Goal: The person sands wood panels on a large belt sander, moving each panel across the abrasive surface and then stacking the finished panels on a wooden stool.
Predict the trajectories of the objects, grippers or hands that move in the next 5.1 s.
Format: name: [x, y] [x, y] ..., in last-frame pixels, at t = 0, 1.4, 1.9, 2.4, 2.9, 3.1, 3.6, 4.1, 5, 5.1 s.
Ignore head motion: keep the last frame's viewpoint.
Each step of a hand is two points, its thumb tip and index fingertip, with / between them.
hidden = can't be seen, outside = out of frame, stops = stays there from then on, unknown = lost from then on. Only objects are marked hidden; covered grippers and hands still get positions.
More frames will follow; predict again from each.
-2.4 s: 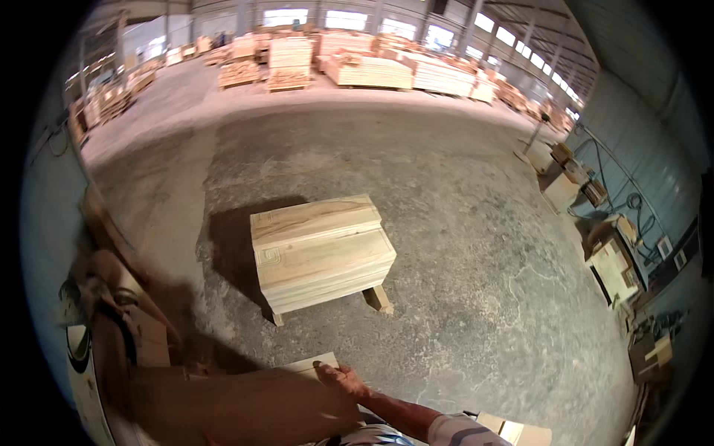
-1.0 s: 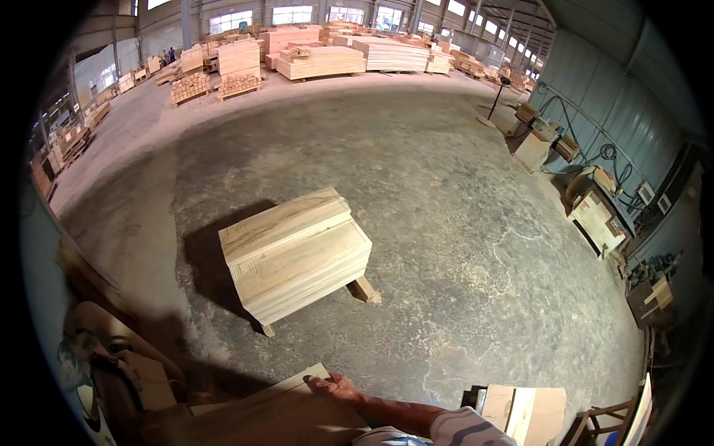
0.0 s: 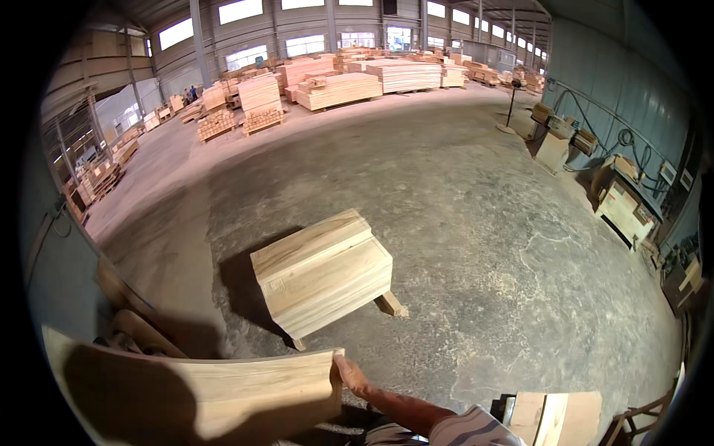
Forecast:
light wood panel with carved border: [206, 399] [299, 414] [304, 415] [297, 418] [238, 398] [226, 402] [281, 412] [296, 422] [266, 425] [265, 427]
left hand: [226, 438]/[208, 432] [305, 443]/[292, 433] [302, 441]/[290, 431] [295, 440]/[284, 429] [240, 435]/[236, 430] [214, 441]/[213, 429] outside/[228, 445] outside [257, 443]/[262, 440] [256, 445]/[262, 442]
right hand: [330, 366]/[332, 367] [324, 359]/[325, 341] [293, 430]/[274, 409] [330, 386]/[321, 362] [371, 365]/[383, 353] [379, 360]/[386, 356] [387, 341]/[386, 352] [390, 351]/[380, 345] [358, 353]/[352, 353] [354, 356]/[347, 356]

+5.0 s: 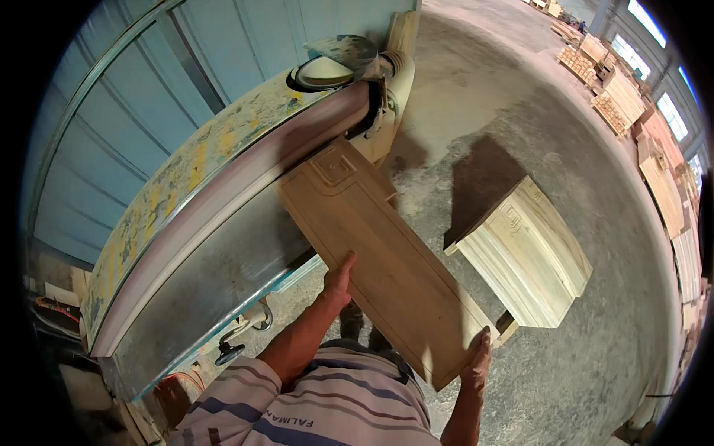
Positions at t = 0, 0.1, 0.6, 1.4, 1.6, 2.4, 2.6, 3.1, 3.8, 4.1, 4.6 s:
light wood panel with carved border: [379, 259] [377, 258] [374, 257] [377, 261] [382, 258] [387, 257] [388, 258] [382, 253] [439, 233] [450, 303] [430, 314]
left hand: [353, 254]/[353, 253] [350, 253]/[350, 253] [344, 247]/[347, 246] [334, 248]/[342, 247] [335, 241]/[341, 241] [336, 237]/[334, 238] [333, 237]/[334, 237] [333, 241]/[344, 236] [398, 282]/[391, 252] [399, 310]/[399, 290] [380, 316]/[384, 296]
right hand: [489, 338]/[483, 327] [487, 336]/[481, 326] [483, 334]/[471, 323] [465, 335]/[463, 326] [452, 335]/[461, 325] [456, 321]/[458, 314] [458, 320]/[459, 312] [476, 333]/[464, 331] [475, 334]/[467, 333] [529, 336]/[518, 311] [513, 332]/[512, 311]

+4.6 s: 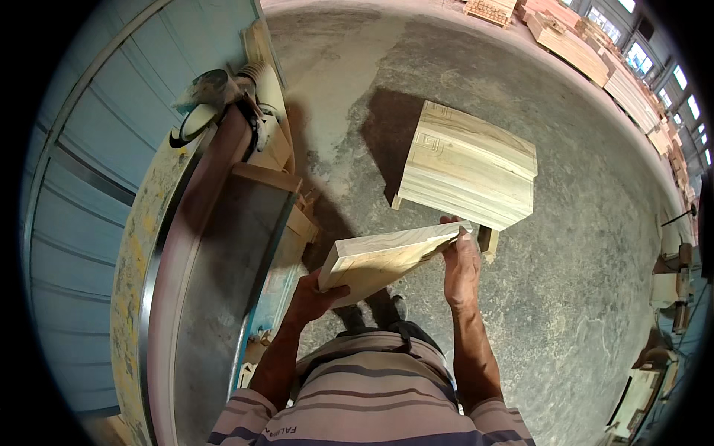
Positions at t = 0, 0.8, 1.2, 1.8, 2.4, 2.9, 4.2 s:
light wood panel with carved border: [385, 264] [381, 270] [367, 256] [311, 207] [337, 268] [324, 249] [331, 232]
left hand: [346, 291]/[341, 272] [344, 291]/[338, 275] [336, 279]/[331, 267] [267, 241]/[273, 222] [274, 273]/[282, 265] [296, 258]/[302, 255] [271, 239]/[287, 234]
right hand: [466, 236]/[458, 218] [420, 271]/[435, 244] [467, 281]/[476, 278] [475, 276]/[463, 283] [493, 267]/[480, 263] [468, 254]/[455, 254] [458, 253]/[447, 255]

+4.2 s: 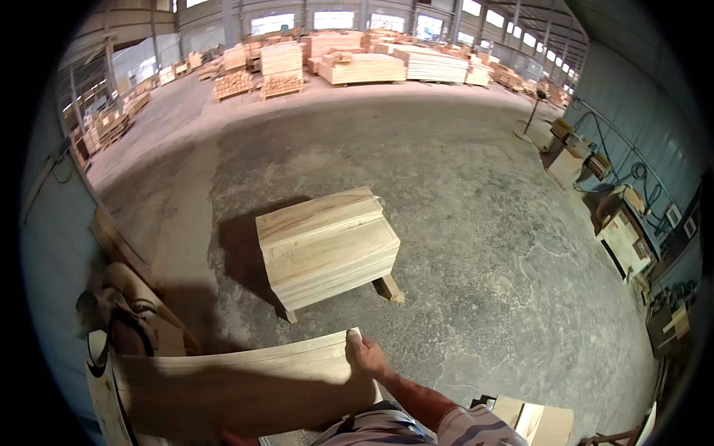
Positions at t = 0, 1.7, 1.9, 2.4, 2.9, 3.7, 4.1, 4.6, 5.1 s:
light wood panel with carved border: [245, 390] [303, 331] [318, 330] [335, 292] [336, 269] [345, 239] [343, 246] [337, 257] [338, 260]
left hand: [210, 420]/[220, 408] [134, 333]/[141, 324] [165, 334]/[167, 332] [221, 301]/[226, 309] [250, 289]/[254, 296] [258, 279]/[260, 288] [240, 306]/[244, 314] [247, 314]/[250, 321] [260, 321]/[258, 327]
right hand: [351, 337]/[346, 343] [437, 333]/[422, 335] [452, 326]/[439, 330] [460, 288]/[454, 302] [448, 259]/[440, 275] [413, 219]/[413, 227] [420, 224]/[419, 234] [405, 234]/[408, 242] [403, 251]/[409, 258]

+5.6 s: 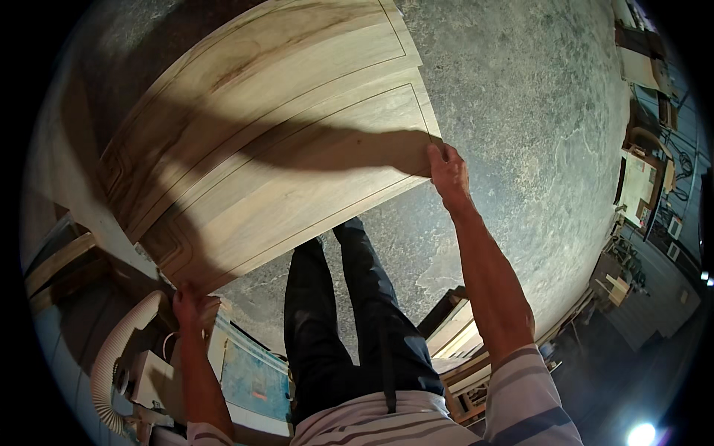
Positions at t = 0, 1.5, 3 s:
left hand: [184, 283]/[188, 283] [215, 315]/[218, 319] [338, 342]/[344, 337]
right hand: [433, 147]/[440, 146] [336, 246]/[345, 250] [486, 235]/[483, 235]

